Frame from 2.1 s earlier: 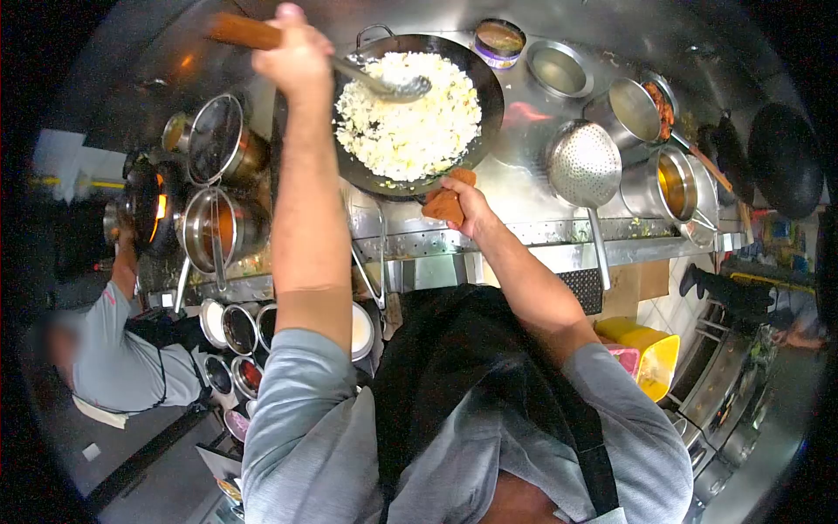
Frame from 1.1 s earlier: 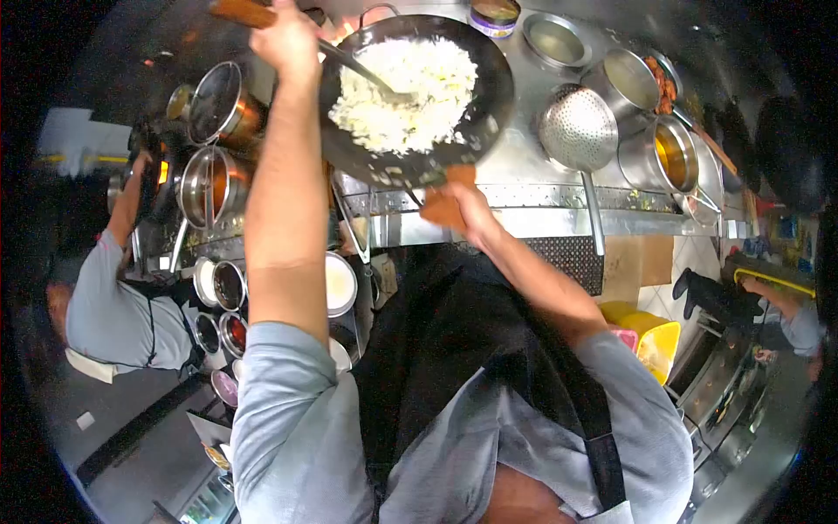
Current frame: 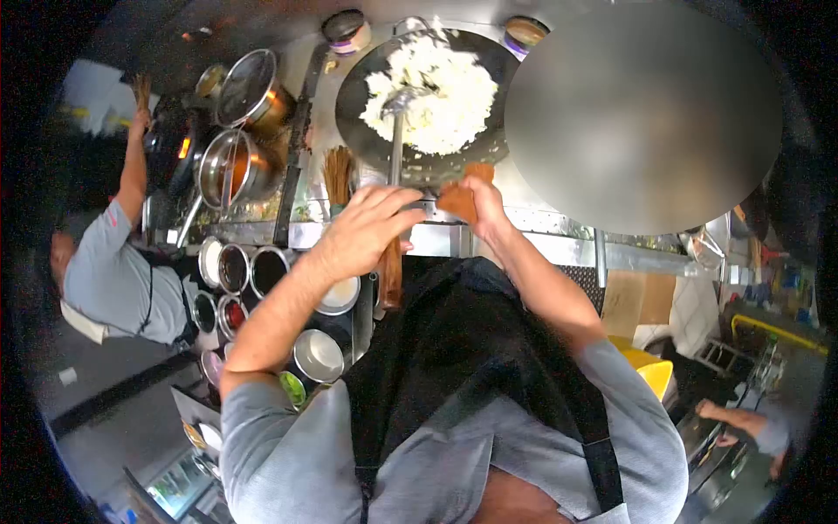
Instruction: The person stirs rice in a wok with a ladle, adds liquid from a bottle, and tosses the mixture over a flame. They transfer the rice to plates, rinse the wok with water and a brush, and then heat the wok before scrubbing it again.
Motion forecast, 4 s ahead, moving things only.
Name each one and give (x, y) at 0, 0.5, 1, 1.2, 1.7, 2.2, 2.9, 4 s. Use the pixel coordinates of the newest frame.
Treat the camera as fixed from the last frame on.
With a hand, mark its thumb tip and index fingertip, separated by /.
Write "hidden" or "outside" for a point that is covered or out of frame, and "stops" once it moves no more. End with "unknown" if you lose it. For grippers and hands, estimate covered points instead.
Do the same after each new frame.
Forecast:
black wok: (429, 107) (422, 89) stops
metal ladle with wooden handle: (395, 183) (396, 170) (396, 170) (396, 170) (396, 170) (396, 170) (396, 170) (347, 153)
orange cloth: (463, 195) (483, 214) (543, 262) (546, 265) (559, 277) (558, 266) (539, 262) (507, 259)
bottle with red cap: hidden (319, 404) (312, 410) (278, 348) (337, 114) (297, 157) (327, 411) hidden
left hand: (407, 245)/(421, 217) (354, 385)/(350, 398) (307, 409)/(288, 418) (306, 350)/(258, 346) (335, 133)/(322, 109) (314, 167)/(272, 151) (316, 400)/(309, 423) (331, 221)/(324, 185)
right hand: (463, 183)/(454, 180) (479, 196)/(471, 202) (542, 249)/(531, 251) (548, 251)/(536, 254) (564, 263)/(551, 261) (565, 253)/(549, 254) (544, 239)/(521, 245) (529, 242)/(504, 244)

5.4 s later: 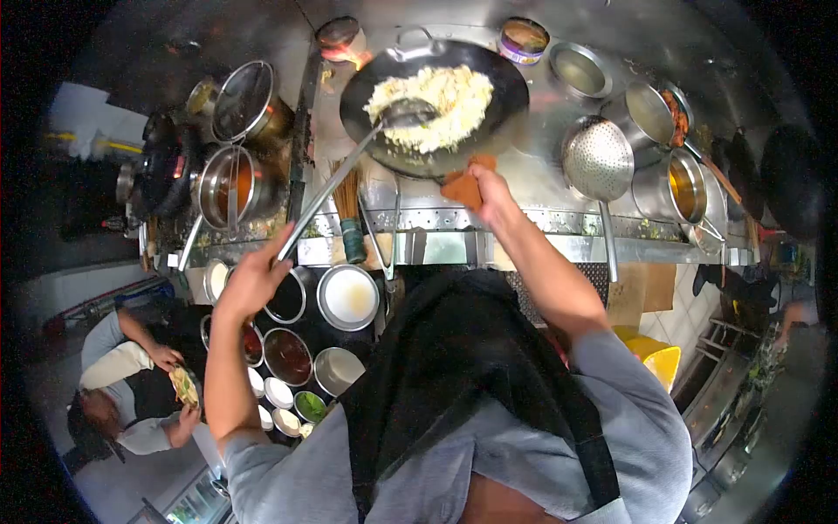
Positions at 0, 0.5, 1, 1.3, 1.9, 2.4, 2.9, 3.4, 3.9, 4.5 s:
black wok: (435, 107) (448, 133) (448, 128) (449, 137) (431, 101) stops
metal ladle with wooden handle: (335, 181) (392, 206) (393, 214) (394, 206) (377, 76) (368, 47) (407, 49) (392, 16) (373, 44) (387, 42)
orange cloth: (466, 185) (491, 242) (491, 223) (484, 251) (463, 173) stops
left hand: (282, 256)/(287, 216) (361, 290)/(365, 251) (370, 309)/(368, 266) (381, 274)/(383, 239) (371, 20)/(367, 42) outside outside outside outside outside
right hand: (466, 168)/(461, 167) (488, 226)/(480, 214) (491, 209)/(482, 203) (485, 231)/(475, 221) (463, 161)/(454, 160) stops

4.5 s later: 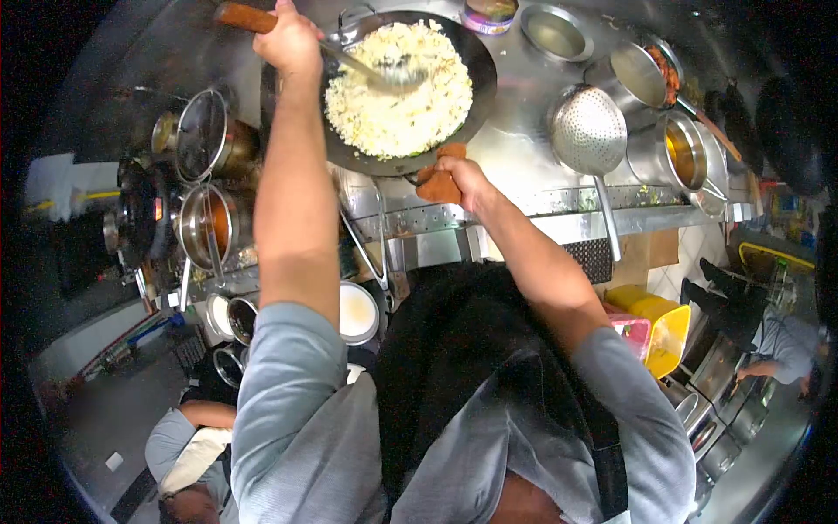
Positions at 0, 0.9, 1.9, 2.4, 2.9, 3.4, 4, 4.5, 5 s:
black wok: (395, 93) (426, 133) (426, 139) (403, 96) (401, 92) stops
metal ladle with wooden handle: (330, 47) (331, 95) (301, 109) (350, 95) (344, 37) (381, 48) (347, 40) (307, 61) (325, 93)
orange cloth: (441, 178) (469, 243) (476, 241) (442, 176) stops
left hand: outside/(281, 7) (258, 30)/(272, 50) unknown
right hand: (438, 165)/(430, 165) (468, 229)/(458, 217) (473, 225)/(462, 212) (440, 162)/(436, 157) (440, 163)/(434, 160) stops

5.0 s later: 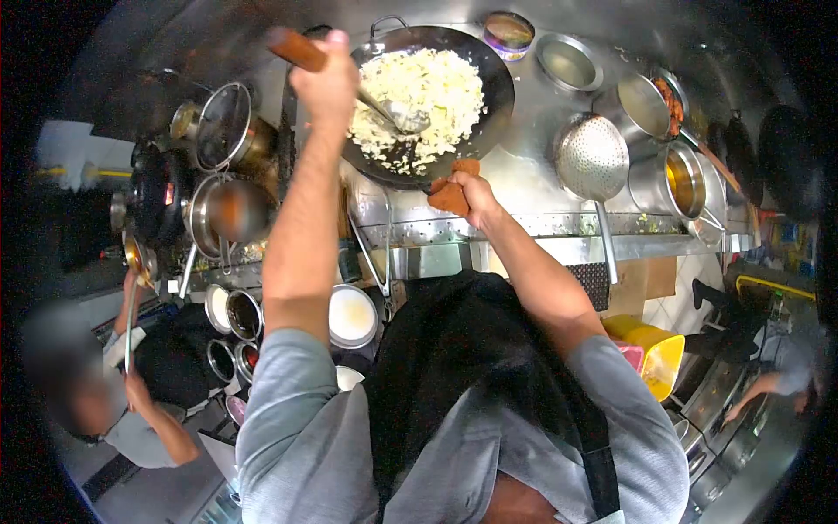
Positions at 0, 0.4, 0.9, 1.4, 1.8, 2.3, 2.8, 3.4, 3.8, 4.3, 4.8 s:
black wok: (416, 107) (416, 102) (418, 103) (425, 136) (436, 146) (451, 166) (452, 161) (425, 108) stops
metal ladle with wooden handle: (356, 94) (330, 55) (379, 47) (341, 85) (365, 112) (341, 109) (339, 83) (378, 68) (376, 43) (392, 62) (318, 44)
orange cloth: (452, 191) (450, 191) (449, 193) (454, 234) (463, 234) (489, 267) (491, 260) (454, 190) stops
left hand: (327, 32)/(335, 59) (284, 5)/(297, 22) outside (281, 7)/(287, 27) (317, 45)/(317, 54) (264, 47)/(286, 79) outside/(262, 5) (365, 1)/(362, 22) outside outside outside/(309, 9)
right hand: (451, 177)/(442, 178) (449, 179)/(440, 177) (447, 176)/(437, 178) (457, 223)/(447, 219) (465, 224)/(452, 219) (486, 243)/(476, 237) (487, 236)/(478, 228) (453, 177)/(447, 174) stops

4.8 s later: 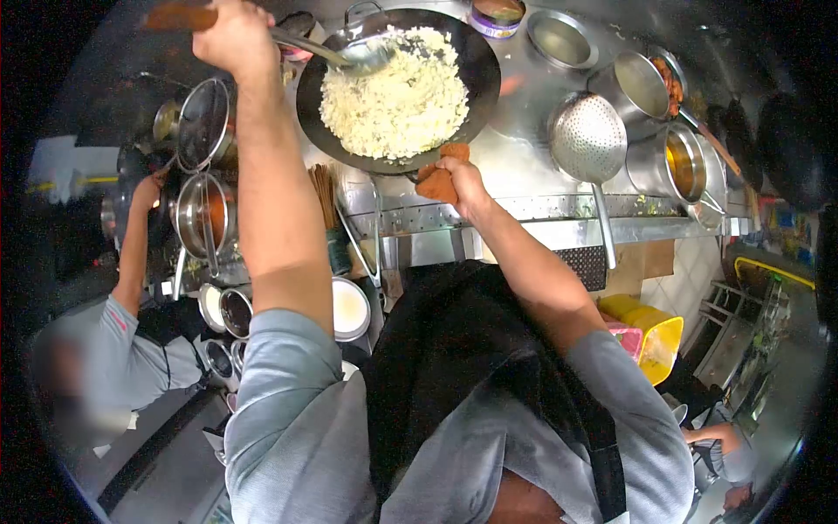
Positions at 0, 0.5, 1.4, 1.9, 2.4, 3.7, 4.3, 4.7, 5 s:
black wok: (399, 92) (390, 94) (396, 94) (432, 161) (448, 175) (437, 142) (416, 91) (412, 88) (409, 86)
metal ladle with wooden handle: (280, 37) (298, 66) (324, 54) (294, 88) (293, 150) (345, 64) (356, 39) (366, 20) (364, 18)
orange cloth: (441, 177) (513, 252) (444, 174) (485, 257) (478, 254) (454, 203) (439, 176) stops
left hand: outside/(267, 0) (235, 24)/(242, 39) outside/(300, 5) (197, 29)/(213, 49) (177, 75)/(191, 115) unknown
right hand: (440, 161)/(432, 162) (524, 226)/(503, 230) (440, 165)/(434, 165) (475, 244)/(465, 238) (474, 236)/(460, 226) (455, 188)/(450, 189) (440, 160)/(432, 161) stops

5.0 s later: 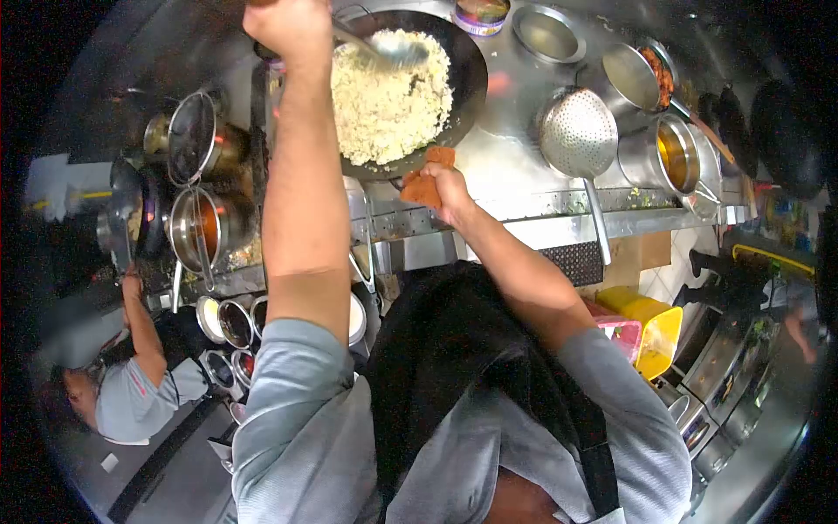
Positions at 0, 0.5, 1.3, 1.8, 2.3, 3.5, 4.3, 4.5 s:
black wok: (388, 94) (381, 97) (368, 101) (376, 110) (406, 190) (449, 206) (394, 116) (390, 115)
metal ladle with wooden handle: (338, 29) (344, 47) (249, 135) (306, 81) (276, 116) (345, 182) (319, 151) (314, 107)
orange cloth: (424, 182) (423, 182) (496, 239) (425, 181) (466, 255) (457, 250) (428, 176) (429, 176)
left hand: outside outside (202, 75)/(234, 103) (261, 19)/(268, 39) (180, 67)/(197, 88) (345, 159)/(342, 184) (309, 210)/(307, 173) (281, 155)/(297, 120)
right hand: (423, 166)/(417, 165) (424, 169)/(416, 171) (506, 212)/(485, 224) (417, 168)/(411, 174) (461, 239)/(446, 229) (456, 236)/(445, 231) (424, 166)/(422, 166) (427, 165)/(421, 166)

